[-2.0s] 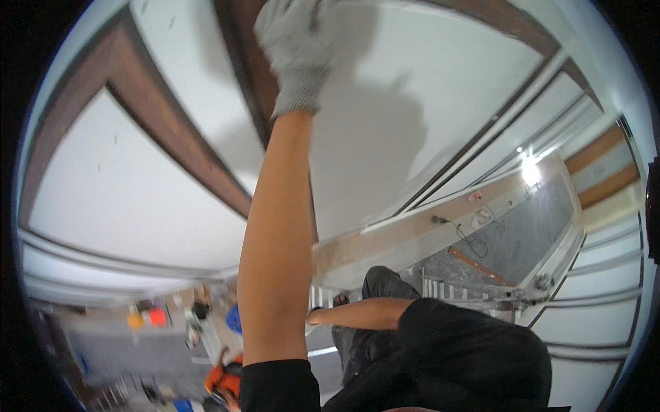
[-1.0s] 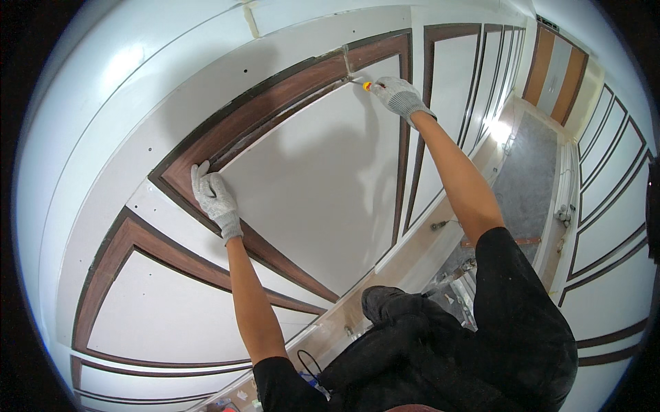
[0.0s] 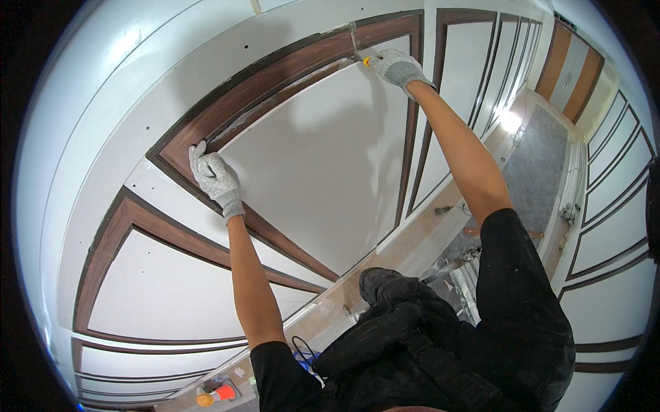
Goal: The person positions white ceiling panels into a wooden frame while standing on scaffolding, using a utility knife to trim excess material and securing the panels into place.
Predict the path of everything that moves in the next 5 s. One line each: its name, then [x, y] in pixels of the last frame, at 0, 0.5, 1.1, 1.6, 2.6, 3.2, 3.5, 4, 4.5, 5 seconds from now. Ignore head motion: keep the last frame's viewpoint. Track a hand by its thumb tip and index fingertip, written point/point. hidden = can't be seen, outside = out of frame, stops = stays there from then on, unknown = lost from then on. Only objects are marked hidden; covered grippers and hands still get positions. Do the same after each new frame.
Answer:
yellow-handled screwdriver: [367, 62] [370, 61] [357, 63] [357, 60] [352, 61] [352, 60] [355, 59] [357, 58] [352, 60] [351, 60]
right hand: [370, 59]/[380, 62] [384, 65]/[383, 62] [355, 67]/[363, 62] [355, 62]/[358, 60] [351, 64]/[357, 68] [348, 60]/[356, 59] [352, 62]/[362, 63] [352, 58]/[359, 60] stops

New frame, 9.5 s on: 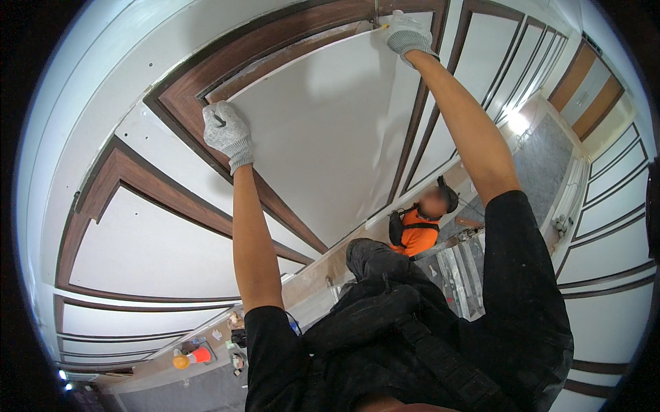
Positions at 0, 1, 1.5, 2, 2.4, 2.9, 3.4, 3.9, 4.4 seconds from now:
yellow-handled screwdriver: [385, 27] [391, 13] [378, 20] [388, 15] [426, 83] [389, 159] [351, 80] [343, 78] [371, 46]
large white panel: [320, 126] [326, 120] [328, 121] [333, 117] [315, 127] [318, 114] stops
left hand: [221, 104]/[225, 109] [220, 111]/[227, 114] [218, 115]/[224, 120] [222, 109]/[228, 116] [214, 111]/[220, 114] [218, 97]/[217, 97] [220, 93]/[212, 93] stops
right hand: [387, 25]/[394, 21] [381, 21]/[381, 15] [373, 31]/[378, 29] [385, 23]/[387, 20] [421, 99]/[419, 85] [390, 167]/[379, 157] [349, 78]/[343, 53] [342, 77]/[341, 53] [367, 43]/[365, 21]

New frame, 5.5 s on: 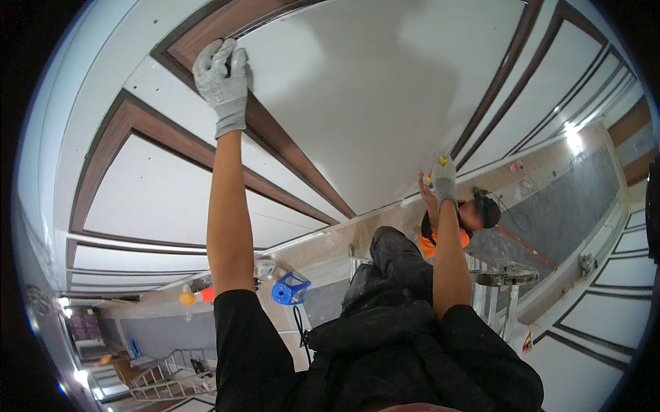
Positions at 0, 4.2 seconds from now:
large white panel: [356, 88] [328, 161]
left hand: [243, 51]/[234, 42] [256, 42]/[235, 40]
right hand: [432, 160]/[433, 163] [534, 238]/[542, 235]

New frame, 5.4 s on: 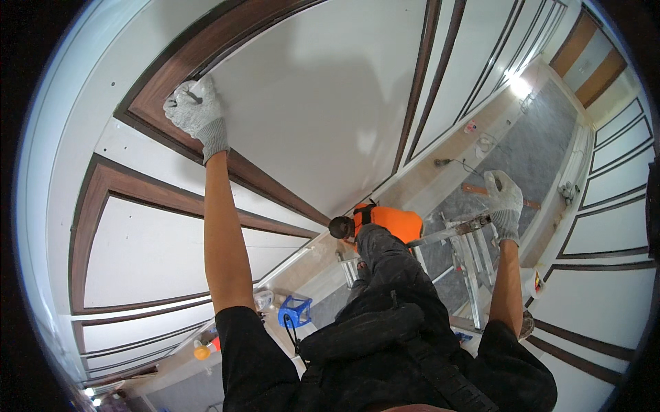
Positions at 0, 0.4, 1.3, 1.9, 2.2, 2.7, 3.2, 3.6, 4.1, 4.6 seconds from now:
large white panel: [315, 103] [311, 102] [309, 93] [313, 92] [313, 106] [312, 117] [320, 104] [322, 100] [323, 95] [327, 96]
left hand: [211, 78]/[193, 86] [211, 77]/[194, 86] [188, 84]/[172, 94] [191, 80]/[178, 93] [195, 81]/[179, 96] [202, 80]/[189, 93] [215, 71]/[198, 82] [217, 71]/[201, 81] [220, 67]/[204, 77] [221, 66]/[203, 76]
right hand: [490, 176]/[492, 176] [493, 175]/[496, 175] [505, 181]/[502, 177] stops

